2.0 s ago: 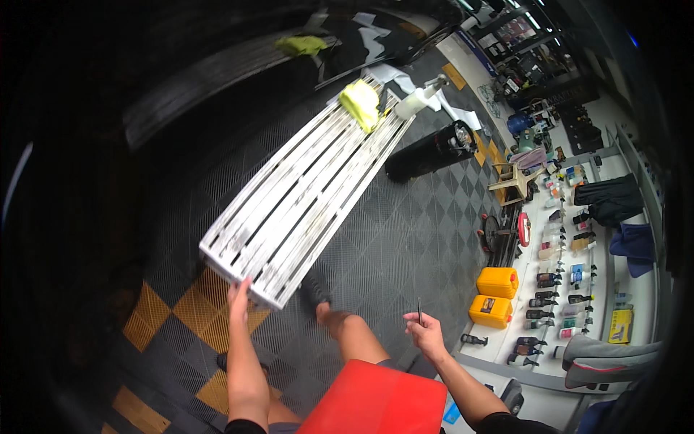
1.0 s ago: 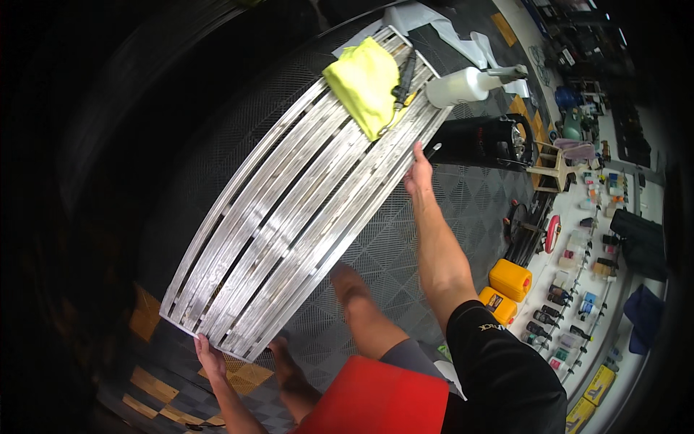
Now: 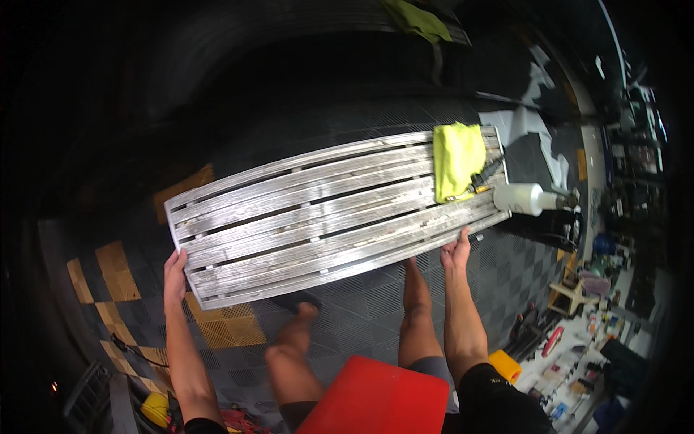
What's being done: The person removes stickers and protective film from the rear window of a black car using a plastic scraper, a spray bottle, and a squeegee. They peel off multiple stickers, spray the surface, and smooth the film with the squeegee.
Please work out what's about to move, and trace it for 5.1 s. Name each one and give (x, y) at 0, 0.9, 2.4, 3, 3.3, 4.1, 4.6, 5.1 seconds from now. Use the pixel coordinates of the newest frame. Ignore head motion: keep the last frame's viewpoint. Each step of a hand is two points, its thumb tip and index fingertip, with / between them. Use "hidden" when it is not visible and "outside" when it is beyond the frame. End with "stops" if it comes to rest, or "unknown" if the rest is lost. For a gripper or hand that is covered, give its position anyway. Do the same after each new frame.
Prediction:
slatted aluminum work platform: (331, 217) (337, 205) stops
slim utility knife: (475, 239) (495, 271) hidden hidden hidden hidden hidden hidden
left hand: (184, 250)/(191, 245) (192, 266)/(180, 266) unknown
right hand: (468, 226)/(456, 222) (482, 265)/(475, 272) (660, 194)/(658, 203) unknown

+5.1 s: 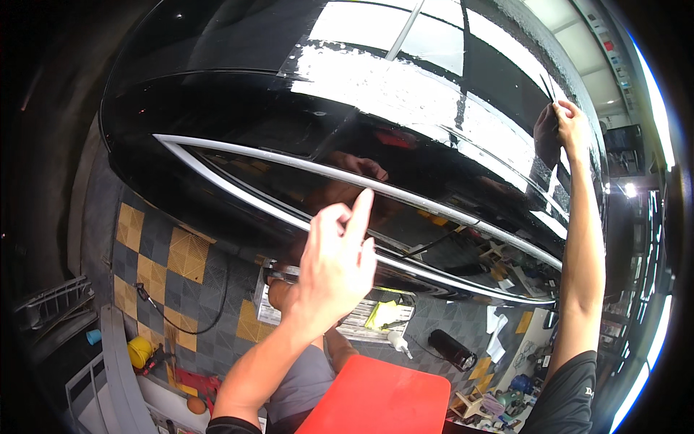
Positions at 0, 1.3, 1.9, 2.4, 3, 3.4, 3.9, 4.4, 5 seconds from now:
slim utility knife: (549, 91) (559, 109) stops
red plastic squeegee: (382, 398) (403, 234) (260, 113) (303, 96) (365, 109) (497, 170) (408, 146) (333, 125) outside
left hand: (366, 246)/(370, 200) (324, 299)/(314, 269) (263, 355)/(249, 330) (216, 338)/(201, 312) (291, 354)/(287, 321) (243, 351)/(232, 320) (228, 350)/(212, 315) (240, 353)/(227, 318) (279, 96)/(243, 90)
right hand: (558, 103)/(562, 99) (444, 291)/(443, 271) (283, 163)/(296, 118) (304, 155)/(316, 113) (379, 136)/(407, 103) (475, 197)/(504, 168) (390, 180)/(415, 144) (324, 167)/(340, 123) outside

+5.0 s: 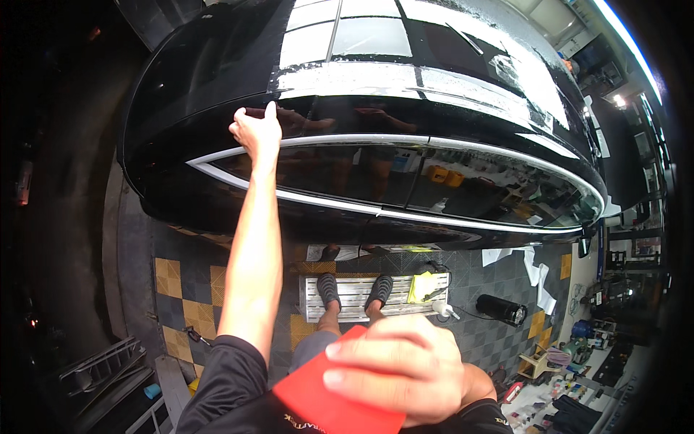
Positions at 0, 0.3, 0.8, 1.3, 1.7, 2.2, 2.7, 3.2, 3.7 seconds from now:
red plastic squeegee: (331, 391) (372, 411) (396, 382) stops
clear protective film strip: (276, 89) (276, 89) (276, 89) (276, 89) (276, 89) (295, 70) (288, 68) (299, 81) (288, 92)
left hand: (272, 107)/(248, 111) (268, 104)/(259, 108) (262, 110)/(248, 110) (234, 106)/(220, 108) (258, 119)/(240, 110) (292, 73)/(287, 65) (286, 63)/(277, 68) (290, 90)/(280, 88) (284, 86)/(281, 91)
right hand: (353, 385)/(331, 365) (390, 429)/(396, 417) (415, 320)/(415, 310) (409, 346)/(409, 343) (456, 300)/(455, 294) (396, 269)/(392, 258) (374, 276)/(369, 266) (345, 267)/(340, 257) (358, 296)/(353, 289)

